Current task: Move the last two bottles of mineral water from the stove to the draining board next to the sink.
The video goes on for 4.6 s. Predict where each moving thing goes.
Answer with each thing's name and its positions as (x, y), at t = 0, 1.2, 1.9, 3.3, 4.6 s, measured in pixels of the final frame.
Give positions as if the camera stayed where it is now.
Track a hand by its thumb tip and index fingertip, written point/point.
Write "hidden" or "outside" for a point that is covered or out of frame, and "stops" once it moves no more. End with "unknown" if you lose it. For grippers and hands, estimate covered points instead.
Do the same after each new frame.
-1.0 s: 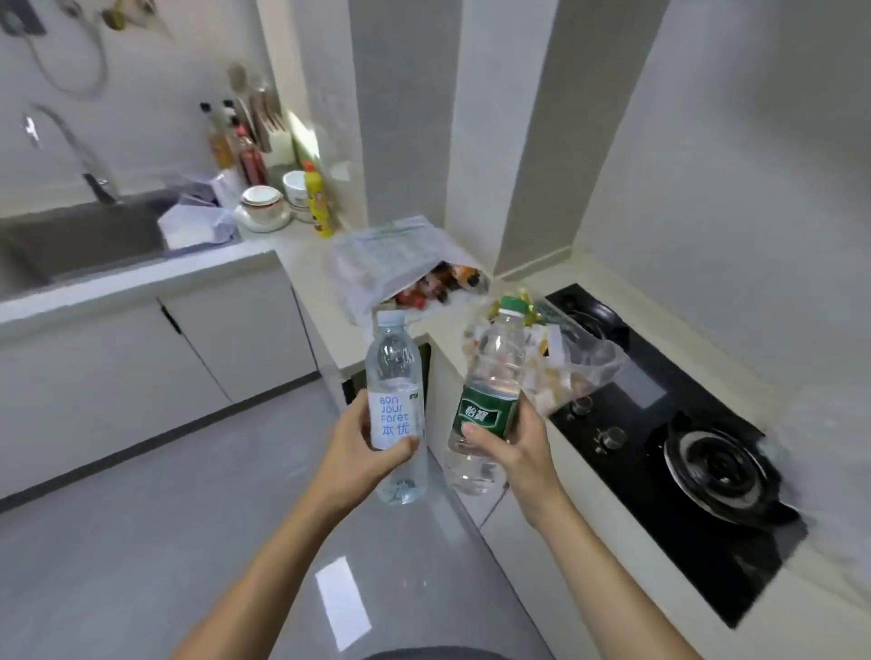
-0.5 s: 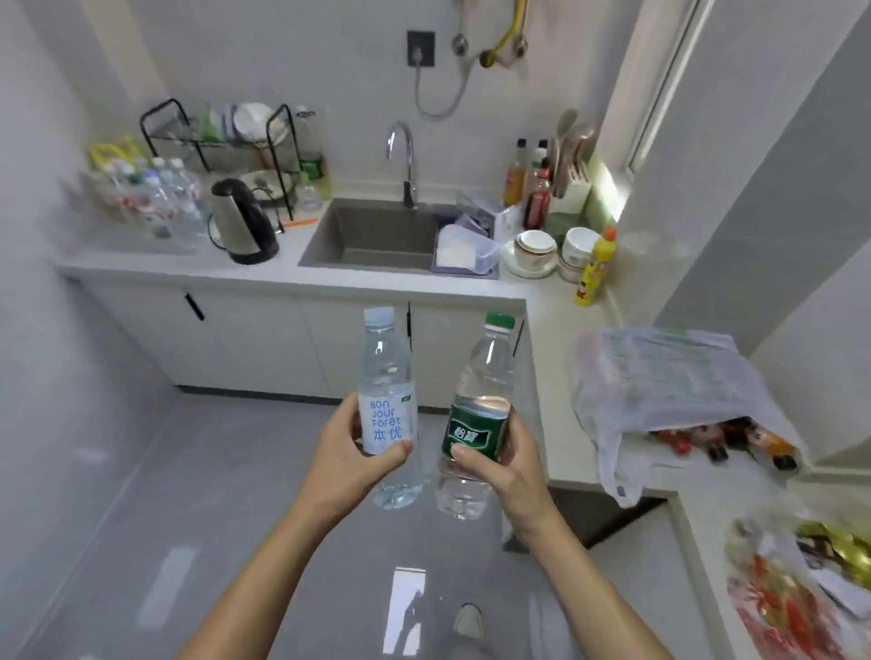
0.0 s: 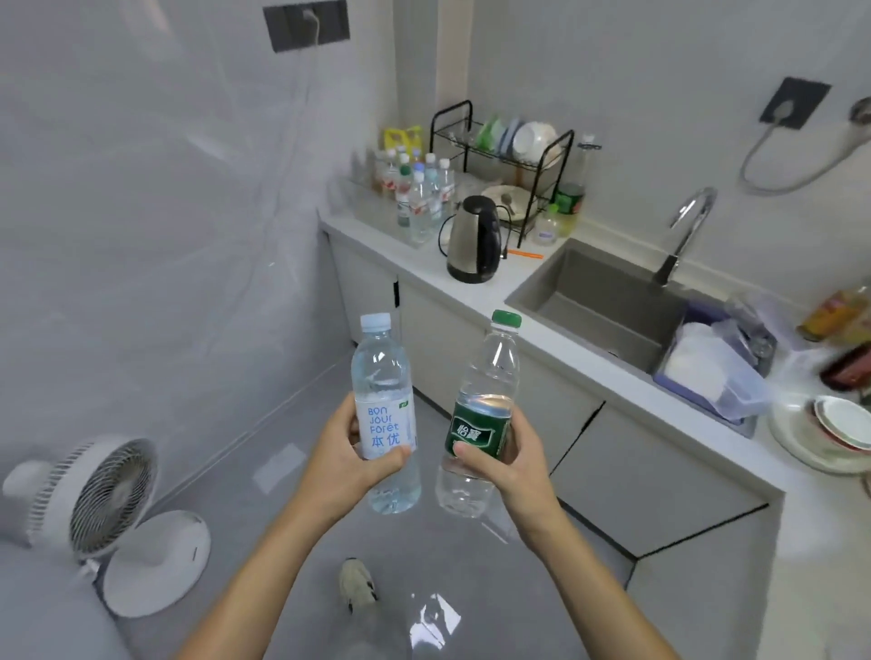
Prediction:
water bottle with light blue cap and white label: (384, 415) (326, 155) (367, 137) (370, 170) (373, 174)
water bottle with green cap and green label: (482, 415) (373, 159) (382, 141) (382, 174) (383, 175)
left hand: (408, 453)/(392, 407) (338, 167)/(328, 152) (371, 145)/(372, 136) (373, 169)/(377, 162) (375, 176)/(381, 166)
right hand: (455, 448)/(473, 410) (362, 172)/(376, 151) (369, 146)/(391, 132) (386, 168)/(390, 164) (391, 169)/(392, 166)

